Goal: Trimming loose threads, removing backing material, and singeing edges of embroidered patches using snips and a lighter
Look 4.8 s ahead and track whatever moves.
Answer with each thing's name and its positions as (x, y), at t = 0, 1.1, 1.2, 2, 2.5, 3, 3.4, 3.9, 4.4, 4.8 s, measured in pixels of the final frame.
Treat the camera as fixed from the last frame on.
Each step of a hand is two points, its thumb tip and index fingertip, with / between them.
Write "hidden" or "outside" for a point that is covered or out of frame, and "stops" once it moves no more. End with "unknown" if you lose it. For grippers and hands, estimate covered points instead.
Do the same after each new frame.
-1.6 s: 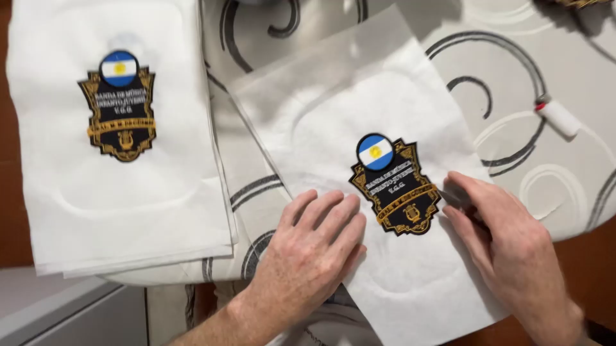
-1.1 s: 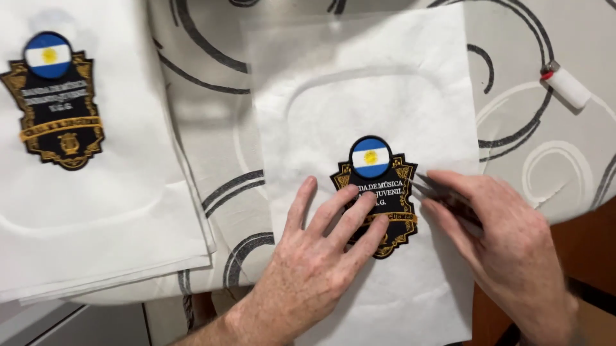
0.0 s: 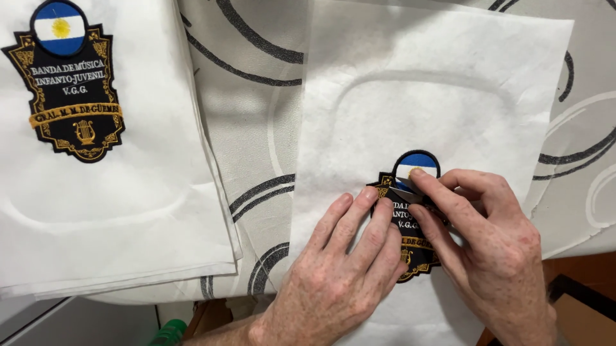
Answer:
black thread snips: (425, 203) (424, 207) (421, 207) (418, 206) (490, 214) (477, 205) (475, 206) (463, 200) (470, 203) (470, 201)
left hand: (408, 255)/(396, 225) (412, 258)/(399, 225) (412, 258)/(398, 228) (414, 257)/(398, 227) (418, 260)/(429, 232) (414, 256)/(441, 214) (419, 254)/(441, 213) (422, 252)/(440, 215) stops
right hand: (419, 206)/(419, 170) (423, 216)/(420, 180) (422, 218)/(417, 183) (421, 214)/(412, 184) (478, 219)/(486, 186) (462, 210)/(473, 176) (461, 210)/(470, 179) (458, 209)/(460, 180) (465, 210)/(470, 177) (463, 210)/(470, 177)

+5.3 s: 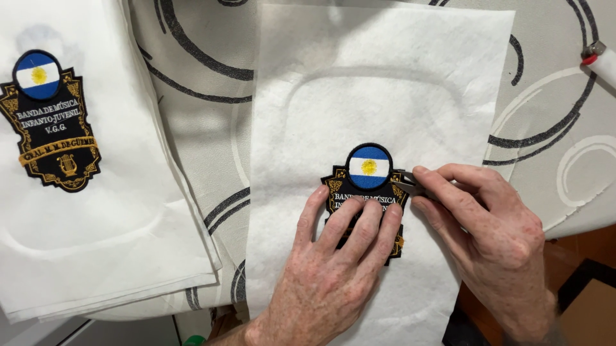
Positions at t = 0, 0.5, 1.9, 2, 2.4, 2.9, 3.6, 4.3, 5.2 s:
black thread snips: (424, 191) (432, 194) (465, 196) (464, 194) (448, 203) (432, 197) (437, 197) (444, 197) (475, 207)
left hand: (382, 245)/(396, 206) (380, 245)/(395, 207) (405, 177)/(395, 187) (405, 179)/(396, 183) (395, 185)/(393, 188) (393, 184)/(392, 183) (390, 187)/(393, 182) (405, 181)/(400, 184) (374, 184)/(380, 176)
right hand: (419, 199)/(420, 167) (422, 204)/(429, 167) (436, 198)/(431, 177) (436, 201)/(432, 179) (429, 218)/(425, 181) (432, 207)/(420, 181) (434, 210)/(425, 177) (433, 206)/(426, 180) (466, 220)/(461, 177)

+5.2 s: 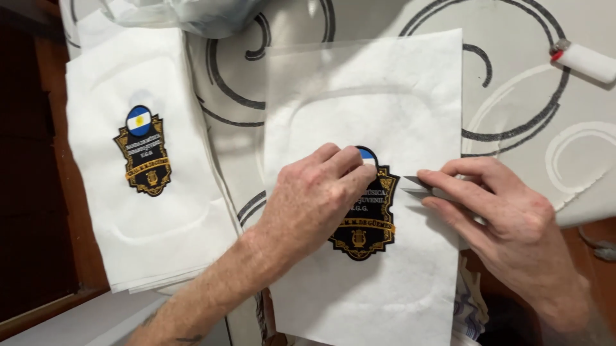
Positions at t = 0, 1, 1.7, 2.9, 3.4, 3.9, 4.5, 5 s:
black thread snips: (438, 192) (463, 203) (428, 230) (410, 221) (407, 222) (404, 219) (347, 219) (342, 216)
left hand: (359, 181)/(361, 174) outside (314, 256)/(312, 246) (316, 252)/(319, 233) (343, 264)/(361, 239) (341, 269)/(361, 239) (341, 266)/(338, 240) (342, 265)/(338, 239)
right hand: (432, 205)/(421, 167) (446, 209)/(446, 176) (413, 238)/(414, 200) (397, 224)/(397, 196) (400, 226)/(392, 200) (401, 224)/(394, 198) (351, 229)/(335, 198) (345, 226)/(331, 196)

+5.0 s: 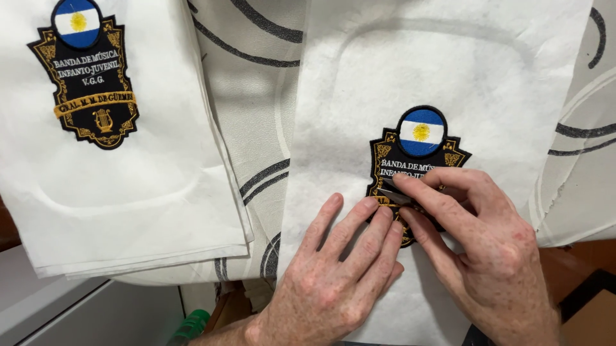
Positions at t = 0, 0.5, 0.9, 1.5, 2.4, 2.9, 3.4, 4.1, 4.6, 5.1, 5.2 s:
black thread snips: (409, 200) (404, 197) (462, 209) (476, 235) (474, 232) (477, 231) (475, 228) (474, 232) (467, 226) (499, 224) (506, 225)
left hand: (403, 262)/(399, 229) (405, 259)/(400, 228) (408, 256)/(404, 221) (416, 255)/(434, 219) (416, 256)/(438, 220) (414, 258)/(436, 222) (415, 259)/(437, 220) (417, 258)/(436, 221) (414, 258)/(437, 221) (449, 200)/(451, 166) (465, 187)/(460, 183)
right hand: (407, 212)/(400, 173) (409, 209)/(396, 179) (460, 217)/(461, 177) (463, 235)/(471, 205) (461, 230)/(473, 200) (467, 233)/(474, 198) (464, 229)/(473, 195) (459, 230)/(469, 200) (462, 227)/(464, 199) (487, 225)/(500, 189) (493, 227)/(504, 191)

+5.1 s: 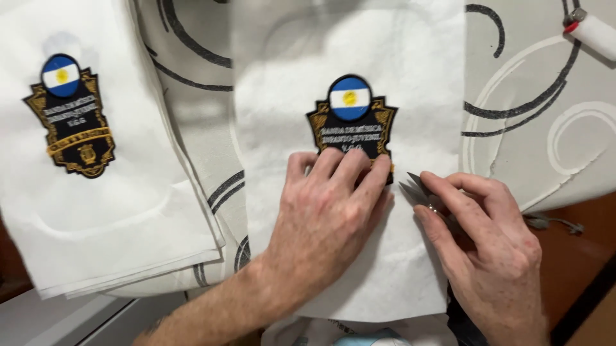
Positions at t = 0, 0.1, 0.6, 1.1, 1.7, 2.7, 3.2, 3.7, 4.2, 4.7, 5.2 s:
white backing sheet with embroidered patch: (350, 132) (350, 132) (350, 132) (350, 132) (350, 132) (350, 132) (350, 132) (350, 132) (350, 132) (315, 136) (315, 138)
black thread snips: (433, 206) (439, 205) (445, 208) (434, 209) (438, 208) (453, 216) (449, 219) (386, 207) (378, 200) (401, 220) (380, 212)
left hand: (387, 189)/(382, 158) (395, 175)/(389, 172) (393, 177)/(390, 175) (380, 187)/(412, 163) (385, 167)/(387, 178) unknown
right hand: (424, 208)/(429, 174) (429, 209)/(433, 175) (428, 210)/(435, 172) (426, 215)/(425, 173) (428, 216)/(427, 179) (434, 216)/(441, 182) (431, 219)/(436, 185) (385, 219)/(380, 186) (378, 212)/(367, 177) (393, 220)/(400, 191) (373, 215)/(375, 185)

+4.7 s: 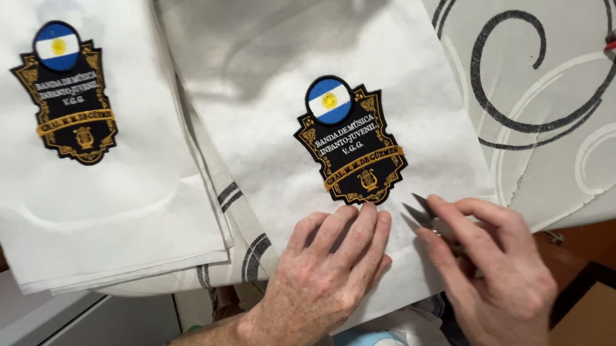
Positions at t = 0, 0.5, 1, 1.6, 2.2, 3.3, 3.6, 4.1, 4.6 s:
black thread snips: (436, 229) (413, 219) (411, 217) (405, 210) (420, 225) (420, 213) (469, 219) (481, 233) (488, 243)
left hand: (392, 254)/(384, 216) (385, 252)/(384, 214) (386, 255)/(381, 217) (388, 255)/(382, 220) (360, 205)/(376, 189) (381, 190)/(387, 186) (376, 186)/(372, 169) outside outside
right hand: (425, 228)/(438, 199) (403, 221)/(410, 190) (403, 220)/(411, 188) (402, 216)/(402, 190) (411, 232)/(413, 192) (414, 222)/(406, 193) (449, 228)/(457, 185) (466, 233)/(481, 203) (474, 240)/(483, 210)

